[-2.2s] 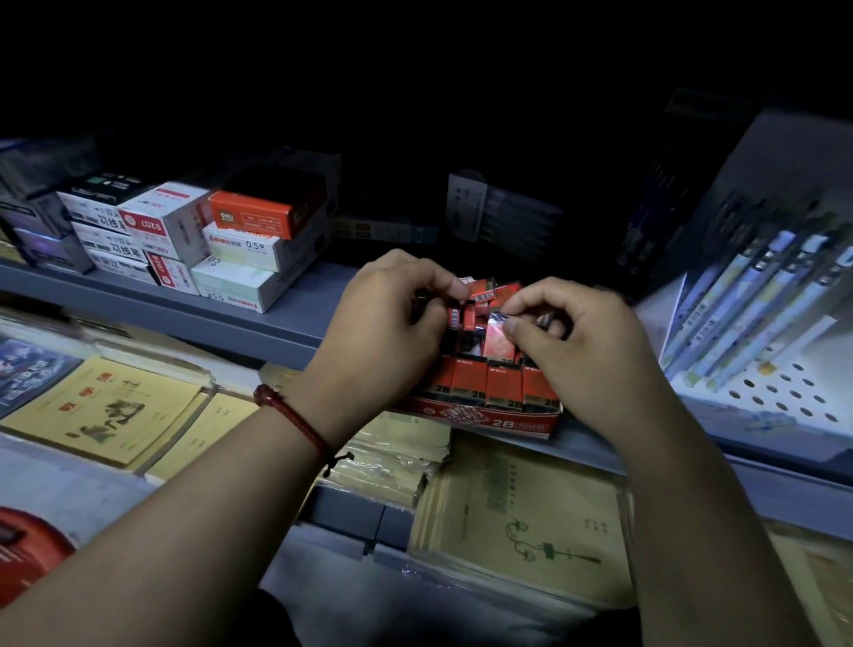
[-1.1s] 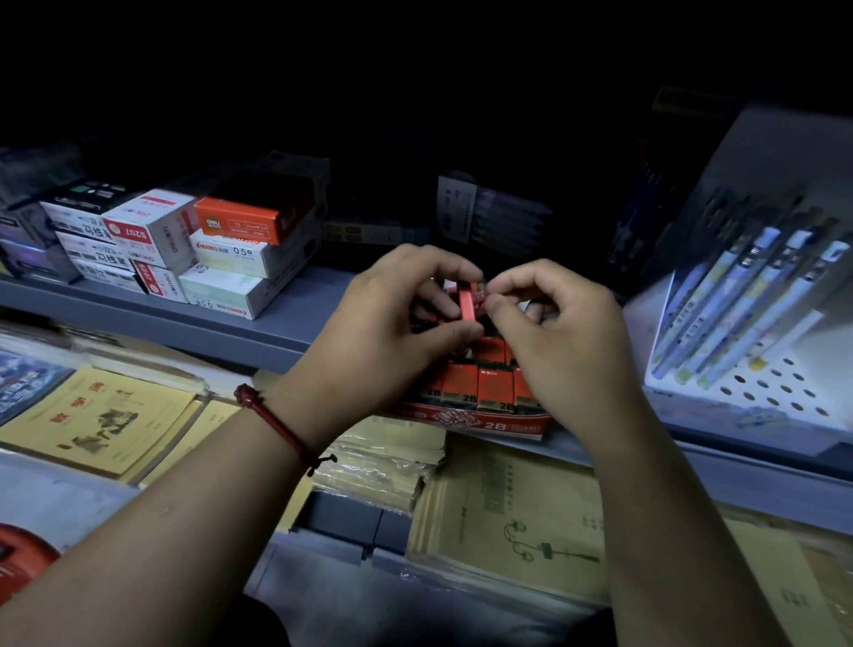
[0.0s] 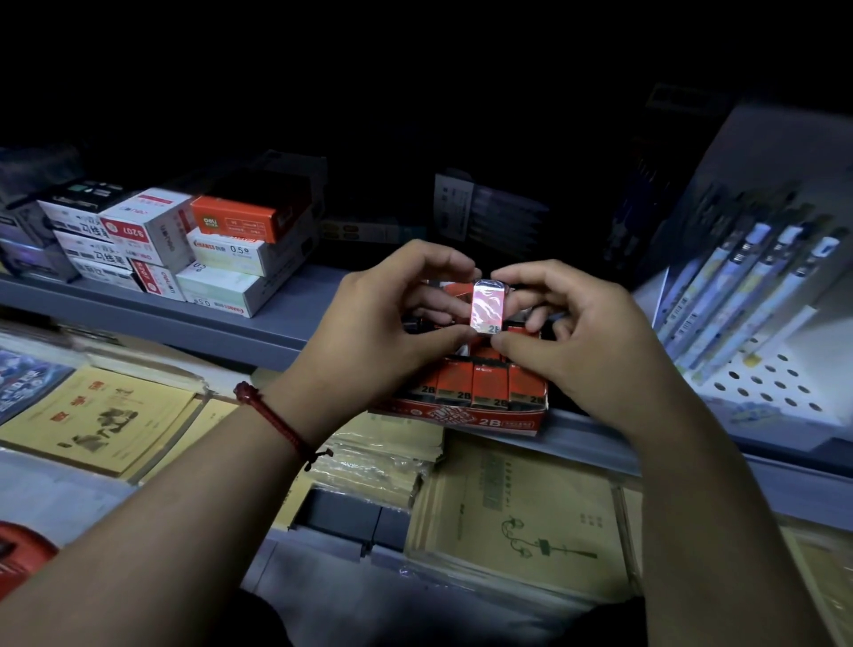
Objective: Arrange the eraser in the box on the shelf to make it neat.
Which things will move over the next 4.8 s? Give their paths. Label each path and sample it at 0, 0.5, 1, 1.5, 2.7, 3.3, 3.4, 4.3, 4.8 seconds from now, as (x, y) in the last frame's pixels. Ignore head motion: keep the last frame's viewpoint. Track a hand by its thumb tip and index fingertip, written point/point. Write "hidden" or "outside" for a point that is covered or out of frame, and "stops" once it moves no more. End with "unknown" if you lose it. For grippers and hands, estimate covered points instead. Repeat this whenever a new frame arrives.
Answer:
red 2B eraser: (488, 307) (488, 332) (489, 339) (489, 339) (489, 339) (489, 339) (489, 339) (489, 339) hidden
red 2B eraser: hidden hidden hidden hidden hidden hidden hidden (493, 298) (525, 335)
left hand: (472, 337)/(467, 273) (472, 345)/(491, 304) (453, 327)/(467, 334) (456, 338)/(473, 352) (424, 321)/(434, 303) (451, 326)/(442, 298) (446, 322)/(443, 303) (461, 306)/(452, 306) (471, 332)/(493, 326)
right hand: (496, 343)/(492, 281) (485, 337)/(487, 305) (544, 309)/(511, 306) (522, 321)/(505, 318) (457, 327)/(446, 295) (451, 341)/(443, 304) (450, 337)/(445, 307) (516, 281)/(506, 277) (534, 347)/(519, 331)

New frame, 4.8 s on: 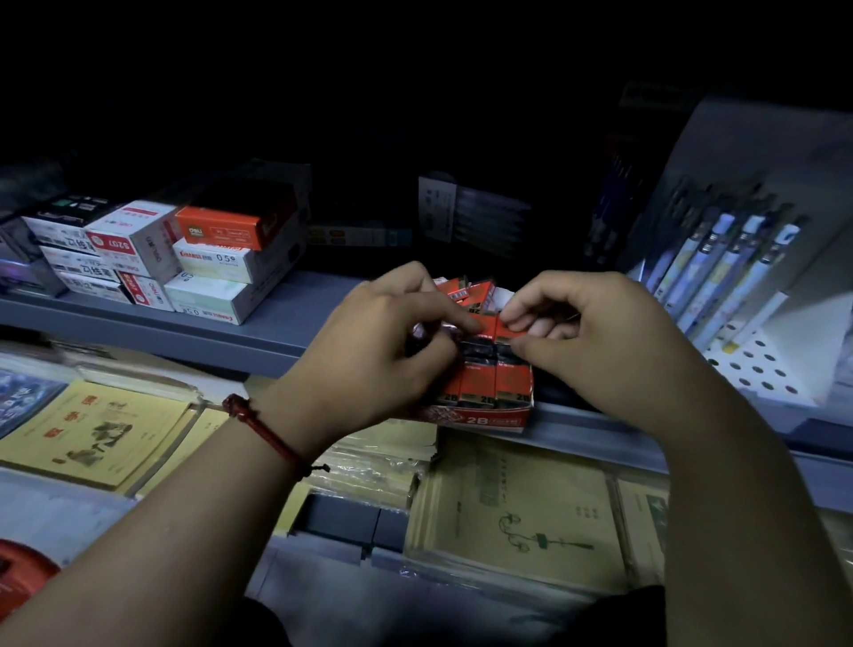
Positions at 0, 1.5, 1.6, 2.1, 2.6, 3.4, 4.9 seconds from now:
red 2B eraser: (508, 331) (435, 311) (435, 314) (433, 324) (443, 348) hidden hidden
left hand: (455, 330)/(476, 324) (420, 309)/(418, 295) (421, 308)/(423, 292) (420, 309)/(435, 289) (418, 326)/(443, 336) (358, 306)/(381, 315) (400, 298)/(389, 239)
right hand: (518, 342)/(501, 328) (425, 298)/(437, 301) (428, 296)/(441, 297) (451, 301)/(438, 281) (479, 297)/(447, 306) (407, 314)/(393, 315) (411, 323)/(417, 284)

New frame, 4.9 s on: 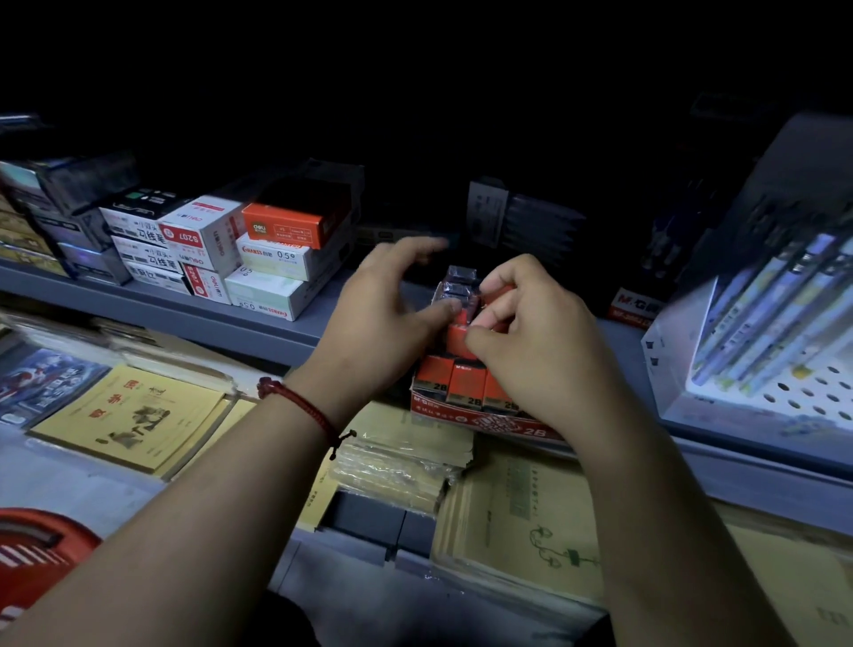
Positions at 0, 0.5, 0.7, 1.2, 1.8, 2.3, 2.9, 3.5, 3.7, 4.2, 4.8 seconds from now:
red 2B eraser: (461, 340) (470, 349) (470, 348) (471, 342) (478, 311) (489, 309) (472, 327) (466, 339) (467, 344) stops
left hand: (456, 302)/(448, 243) (451, 337)/(473, 269) (456, 332)/(475, 266) (458, 321)/(453, 270) (459, 314)/(467, 287) (461, 321)/(455, 323) (447, 315)/(449, 306) (461, 325)/(452, 312) (459, 329)/(453, 333) (458, 323)/(442, 348) (440, 312)/(445, 292)
right hand: (469, 328)/(476, 290) (472, 325)/(482, 292) (474, 326)/(482, 293) (479, 317)/(488, 285) (494, 281)/(509, 274) (508, 294)/(507, 276) (483, 289)/(486, 284) (476, 299)/(486, 302) (481, 323)/(473, 318) (492, 320)/(470, 312) (495, 322)/(469, 317)

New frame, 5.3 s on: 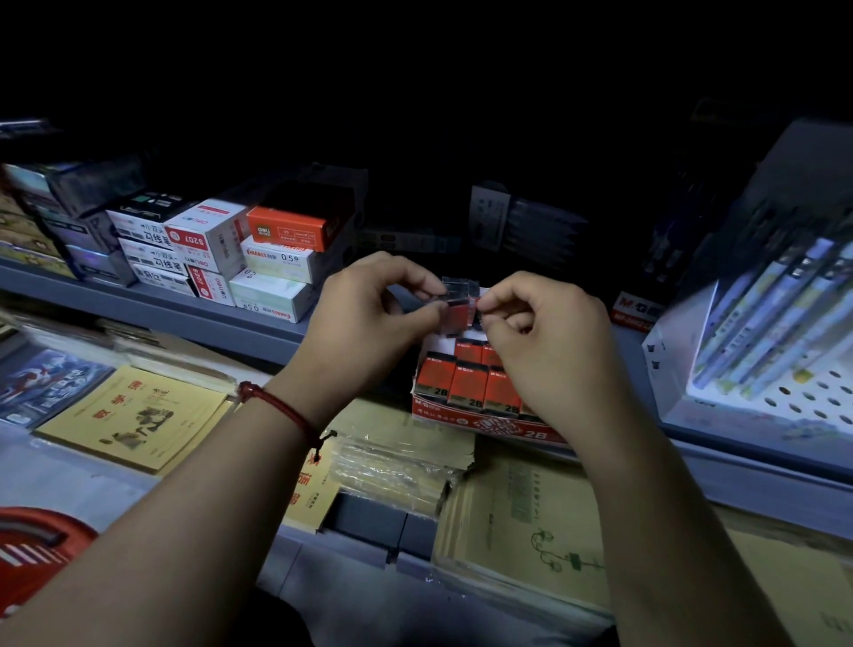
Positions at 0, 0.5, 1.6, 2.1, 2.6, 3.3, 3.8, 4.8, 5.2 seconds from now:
red 2B eraser: (456, 316) (452, 305) (443, 341) (443, 345) hidden hidden hidden hidden hidden
red 2B eraser: hidden hidden hidden (474, 315) (541, 308) (518, 321) (511, 283) (528, 295) (504, 322)
left hand: (440, 307)/(440, 295) (428, 293)/(431, 285) (425, 322)/(441, 324) (442, 323)/(448, 338) (518, 334)/(526, 312) (491, 316)/(507, 293) (487, 303)/(493, 279) (499, 304)/(497, 302) (490, 327)/(495, 292)
right hand: (494, 315)/(477, 307) (476, 305)/(472, 285) (472, 325)/(442, 306) (498, 295)/(470, 285) (586, 303)/(559, 290) (554, 295)/(536, 291) (523, 293)/(517, 282) (547, 287)/(555, 272) (524, 307)/(514, 295)

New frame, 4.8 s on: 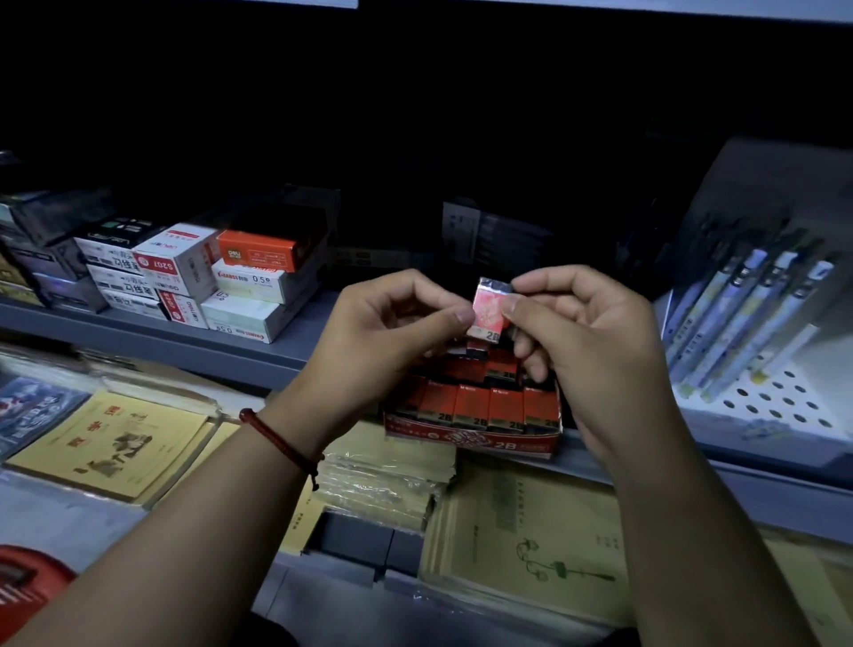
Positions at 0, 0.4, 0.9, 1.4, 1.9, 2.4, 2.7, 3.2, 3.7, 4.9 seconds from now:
red 2B eraser: (489, 311) (469, 337) (469, 357) (475, 366) (476, 370) (476, 370) hidden hidden hidden hidden
red 2B eraser: hidden hidden hidden hidden (536, 352) (536, 355) (510, 347) (471, 321) (454, 334) (443, 364)
left hand: (464, 320)/(463, 317) (458, 342)/(462, 308) (457, 357)/(462, 337) (464, 353)/(467, 372) (478, 367)/(496, 352) (465, 340)/(477, 343) (485, 364)/(490, 336) (456, 325)/(466, 287) (443, 332)/(452, 300) (435, 342)/(440, 347)
right hand: (510, 302)/(516, 287) (490, 321)/(480, 310) (479, 341)/(468, 330) (501, 342)/(481, 348) (549, 329)/(529, 323) (537, 351)/(533, 330) (512, 339)/(514, 317) (497, 320)/(490, 305) (474, 335)/(463, 297) (552, 310)/(510, 300)

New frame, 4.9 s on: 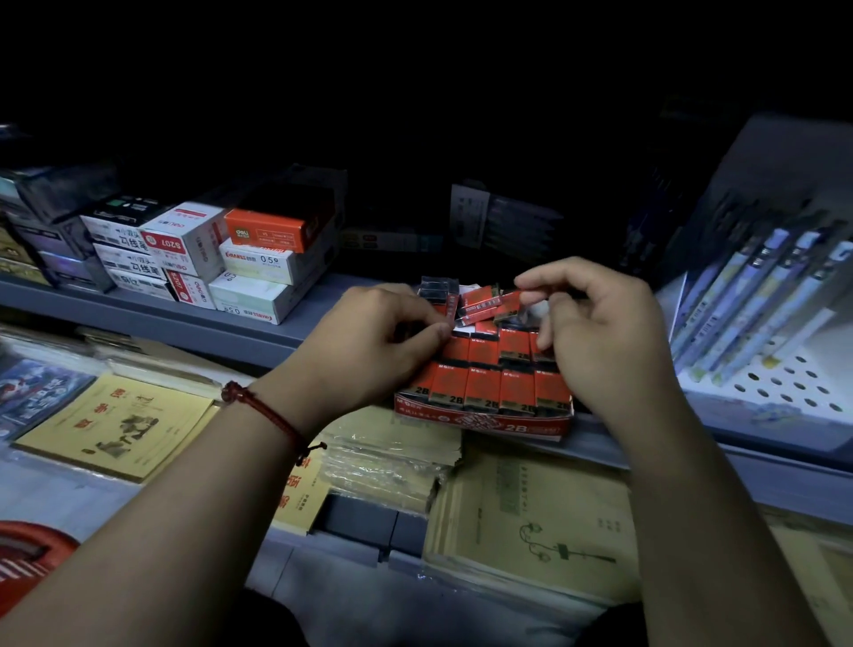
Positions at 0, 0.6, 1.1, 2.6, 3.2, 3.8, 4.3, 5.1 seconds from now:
red 2B eraser: hidden hidden hidden (429, 311) (429, 311) (429, 310) (427, 293) (420, 334)
left hand: (445, 324)/(449, 329) (446, 325)/(454, 322) (447, 318)/(453, 326) (464, 418)/(459, 353) (462, 406)/(458, 347) (424, 309)/(422, 287) (413, 284)/(410, 274) (411, 314)/(411, 314)
right hand: (565, 292)/(522, 282) (493, 327)/(525, 326) (520, 302)/(531, 335) (492, 433)/(482, 318) (492, 427)/(483, 325) (439, 305)/(431, 282) (443, 302)/(439, 270) (440, 323)/(423, 316)

